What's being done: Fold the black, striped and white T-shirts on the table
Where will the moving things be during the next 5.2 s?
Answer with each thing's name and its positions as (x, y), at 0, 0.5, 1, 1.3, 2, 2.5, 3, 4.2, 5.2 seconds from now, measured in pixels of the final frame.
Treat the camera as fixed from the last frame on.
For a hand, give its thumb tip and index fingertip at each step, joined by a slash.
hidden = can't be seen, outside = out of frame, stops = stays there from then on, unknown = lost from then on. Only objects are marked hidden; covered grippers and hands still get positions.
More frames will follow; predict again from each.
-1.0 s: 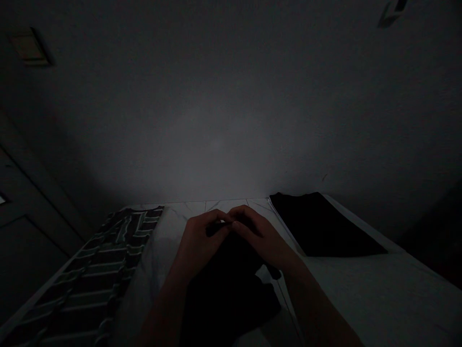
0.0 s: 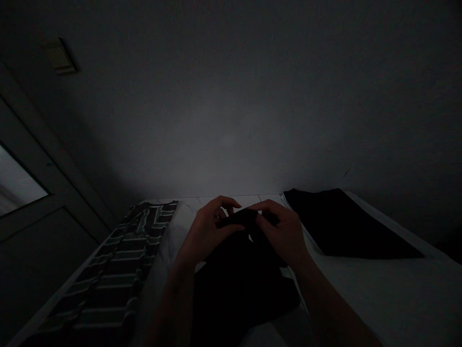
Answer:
black short-sleeved T-shirt: (240, 284) (241, 274) (243, 277) (244, 268) (226, 160) (221, 165) (217, 182) (216, 310) (239, 264)
left hand: (242, 223)/(237, 211) (229, 218)/(236, 216) (246, 221)/(244, 222) (212, 178)/(212, 177) (116, 37)/(121, 49) (149, 75)/(147, 80) (144, 93)/(140, 88) unknown
right hand: (253, 216)/(244, 215) (264, 206)/(259, 207) (265, 213)/(257, 212) (272, 195)/(269, 198) (315, 33)/(309, 45) (291, 53)/(285, 57) (284, 82)/(281, 87) (319, 115)/(317, 126) (257, 201)/(260, 202)

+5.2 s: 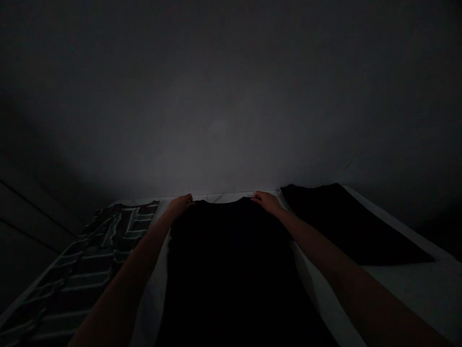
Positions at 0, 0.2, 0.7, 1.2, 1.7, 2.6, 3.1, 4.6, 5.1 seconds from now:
left hand: (193, 203)/(191, 203) (195, 203)/(192, 202) (187, 209)/(175, 214) (182, 207)/(182, 206) (162, 230)/(155, 227) (206, 223)/(206, 213) (268, 222)/(262, 211) (281, 231)/(272, 213) (277, 231)/(271, 216)
right hand: (252, 199)/(254, 201) (252, 199)/(254, 199) (190, 220)/(189, 209) (191, 218)/(192, 208) (190, 220)/(192, 208) outside unknown

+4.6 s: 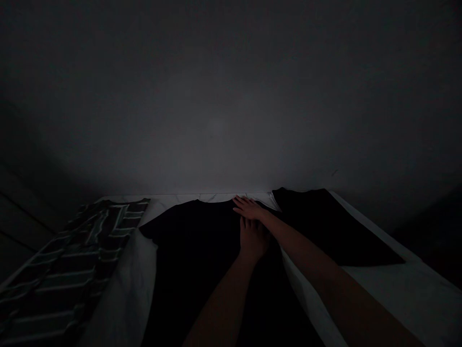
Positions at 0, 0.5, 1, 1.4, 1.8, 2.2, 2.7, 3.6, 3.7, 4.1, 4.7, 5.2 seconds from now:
black short-sleeved T-shirt: (217, 270) (217, 270) (217, 270) (217, 270) (217, 270) (226, 277) (225, 278) (225, 270) (224, 271) (225, 274) stops
left hand: (271, 232)/(263, 215) (267, 232)/(262, 218) (254, 220)/(260, 211) (232, 289)/(237, 264) outside outside outside outside outside outside outside outside/(153, 331)
right hand: (233, 209)/(231, 200) (197, 218)/(193, 206) unknown

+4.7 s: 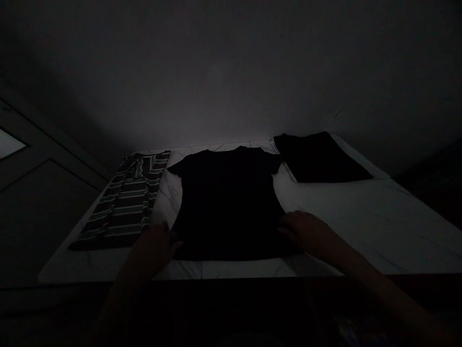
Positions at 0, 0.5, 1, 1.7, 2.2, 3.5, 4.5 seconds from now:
left hand: (181, 237)/(181, 238) (195, 233)/(187, 214) (203, 187)/(198, 178) (194, 197)/(189, 187) (200, 232)/(199, 213) (201, 158)/(200, 153) (224, 207)/(225, 204)
right hand: (276, 227)/(274, 227) (274, 236)/(278, 212) (235, 186)/(240, 176) (269, 218)/(275, 201) (269, 235)/(268, 213) unknown

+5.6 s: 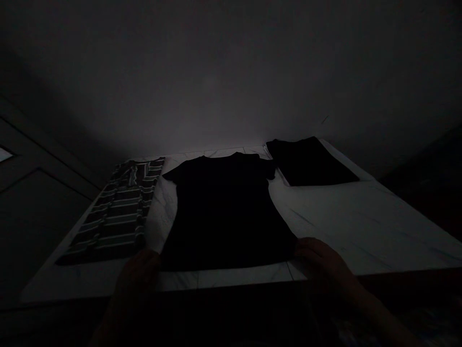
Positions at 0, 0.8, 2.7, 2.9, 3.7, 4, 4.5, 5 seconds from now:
left hand: (151, 265)/(161, 265) (274, 230)/(279, 211) (283, 267)/(298, 266) (238, 180)/(241, 175) (226, 215)/(223, 196) (226, 227)/(226, 209) (170, 176)/(164, 183) (171, 171)/(171, 170)
right hand: (303, 256)/(291, 255) (303, 263)/(290, 258) (250, 247)/(235, 231) (265, 268)/(247, 246) (261, 250)/(253, 251) (191, 176)/(189, 175) (183, 183)/(186, 172) (185, 179)/(183, 175)

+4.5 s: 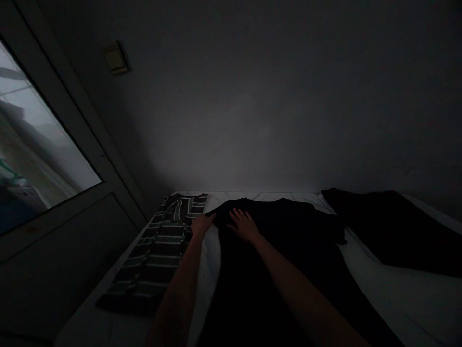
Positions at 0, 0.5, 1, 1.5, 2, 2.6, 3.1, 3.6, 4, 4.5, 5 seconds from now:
left hand: (214, 215)/(207, 221) (215, 209)/(215, 207) (214, 213)/(206, 205) (212, 212)/(213, 207) (223, 212)/(218, 203) (227, 216)/(227, 207) (235, 218)/(233, 208) (229, 290)/(234, 268) (305, 335)/(309, 301) outside (216, 313)/(210, 294)
right hand: (227, 225)/(230, 212) (229, 221)/(227, 215) (225, 229)/(223, 218) (230, 219)/(234, 210) (235, 215)/(239, 206) (238, 227)/(239, 217) (244, 238)/(244, 226) outside/(316, 312) outside (274, 250)/(264, 246) (224, 212)/(217, 207)

